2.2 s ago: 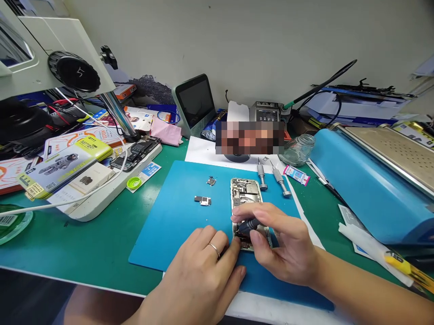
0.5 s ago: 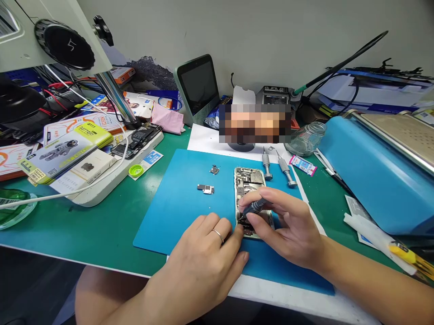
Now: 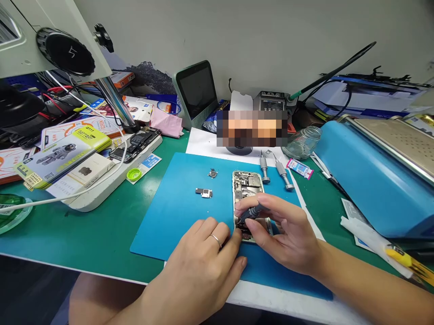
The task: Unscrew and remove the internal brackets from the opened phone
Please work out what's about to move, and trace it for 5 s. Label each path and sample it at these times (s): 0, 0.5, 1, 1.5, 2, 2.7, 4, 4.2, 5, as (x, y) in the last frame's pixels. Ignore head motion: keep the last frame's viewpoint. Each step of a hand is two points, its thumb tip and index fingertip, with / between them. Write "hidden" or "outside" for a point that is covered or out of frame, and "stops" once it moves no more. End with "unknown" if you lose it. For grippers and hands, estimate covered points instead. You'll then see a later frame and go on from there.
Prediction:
dark gray precision screwdriver: (251, 213) (251, 211) (253, 210) (252, 209) (250, 216) (250, 215) (254, 212) (257, 213) (260, 213)

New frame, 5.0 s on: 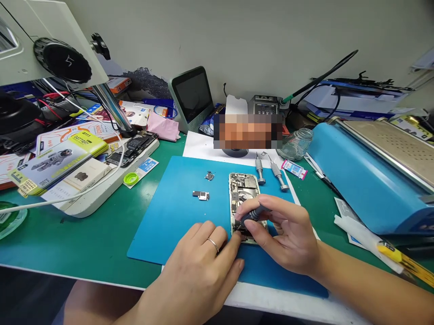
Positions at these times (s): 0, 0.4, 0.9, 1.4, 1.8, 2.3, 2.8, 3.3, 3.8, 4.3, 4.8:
dark gray precision screwdriver: (254, 214) (253, 214) (256, 214) (259, 214) (263, 209) (263, 209) (263, 209) (263, 209) (262, 209) (261, 210) (254, 215)
left hand: (239, 257)/(244, 233) (238, 257)/(244, 234) (240, 258)/(245, 233) (240, 258)/(246, 232) (240, 259)/(245, 234) (240, 259)/(245, 234) (240, 259)/(244, 234) (240, 259)/(244, 234) (239, 259)/(243, 239) (238, 260)/(241, 246) (238, 260)/(240, 244)
right hand: (249, 223)/(249, 201) (250, 221)/(254, 196) (251, 223)/(257, 196) (254, 223)/(267, 197) (257, 216)/(276, 190) (257, 215)/(275, 191) (258, 216)/(275, 191) (257, 216)/(276, 192) (255, 217)/(271, 192) (256, 218)/(271, 192) (249, 224)/(258, 200)

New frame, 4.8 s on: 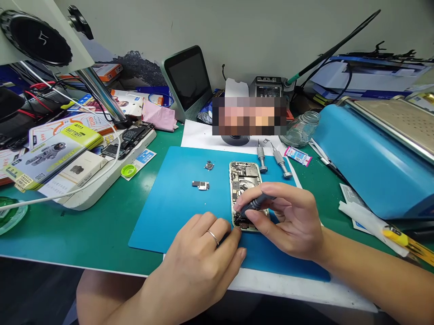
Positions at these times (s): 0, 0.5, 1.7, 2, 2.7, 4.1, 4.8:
dark gray precision screwdriver: (256, 203) (256, 201) (259, 200) (260, 201) (263, 200) (289, 195) (277, 155)
left hand: (240, 248)/(242, 232) (240, 247)/(241, 233) (240, 246)/(246, 221) (240, 247)/(247, 222) (240, 246)/(246, 222) (242, 248)/(247, 228) (242, 251)/(246, 231)
right hand: (252, 213)/(261, 187) (250, 210)/(261, 183) (252, 210)/(261, 182) (253, 211)/(265, 182) (258, 207)/(274, 182) (285, 190)/(270, 188) (289, 161)/(269, 165)

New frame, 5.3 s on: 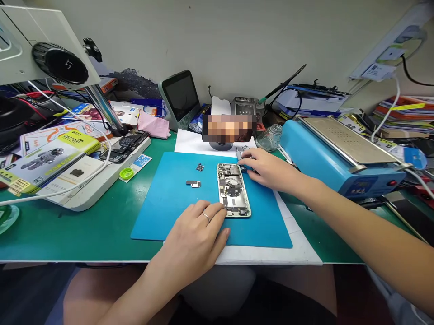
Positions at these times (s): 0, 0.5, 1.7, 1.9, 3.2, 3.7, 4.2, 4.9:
dark gray precision screwdriver: hidden hidden (251, 151) (251, 151) hidden (269, 183) (261, 171) (251, 212)
gray precision screwdriver: (239, 158) hidden (226, 219) (225, 221) (245, 162) stops
left hand: (227, 227)/(230, 214) (217, 221)/(230, 213) (215, 219)/(215, 237) (216, 218)/(214, 236) (229, 227)/(232, 214) (228, 228)/(231, 215) (228, 228)/(230, 212) (226, 226)/(227, 201)
right hand: (248, 169)/(237, 165) (251, 165)/(240, 169) (229, 232)/(232, 202) (230, 233)/(235, 207) (251, 170)/(248, 172) (284, 176)/(272, 176) (257, 177)/(256, 157) (242, 204)/(238, 209)

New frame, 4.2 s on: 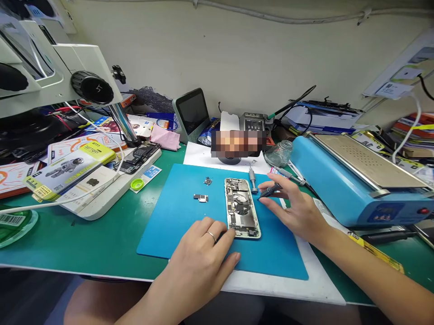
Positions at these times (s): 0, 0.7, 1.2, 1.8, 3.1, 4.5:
dark gray precision screwdriver: (271, 190) (260, 235) (259, 242) (258, 242) (257, 238) (263, 193)
left hand: (236, 250)/(238, 233) (233, 247)/(234, 219) (233, 245)/(237, 223) stops
right hand: (267, 196)/(265, 176) (250, 225)/(247, 230) (249, 234)/(241, 234) (248, 234)/(236, 231) (248, 231)/(239, 229) (260, 200)/(257, 181)

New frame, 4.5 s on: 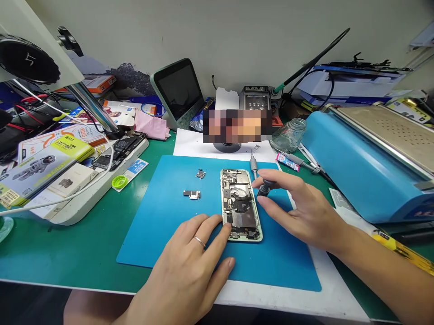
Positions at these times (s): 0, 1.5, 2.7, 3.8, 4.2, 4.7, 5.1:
dark gray precision screwdriver: (265, 188) (256, 209) (272, 190) (269, 193) stops
left hand: (228, 257)/(233, 223) (227, 254)/(233, 226) (238, 222)/(239, 212) (238, 219)/(240, 222) (238, 219)/(240, 221) stops
right hand: (262, 196)/(258, 174) (252, 219)/(262, 189) (262, 199)/(277, 166) (261, 201)/(273, 168) stops

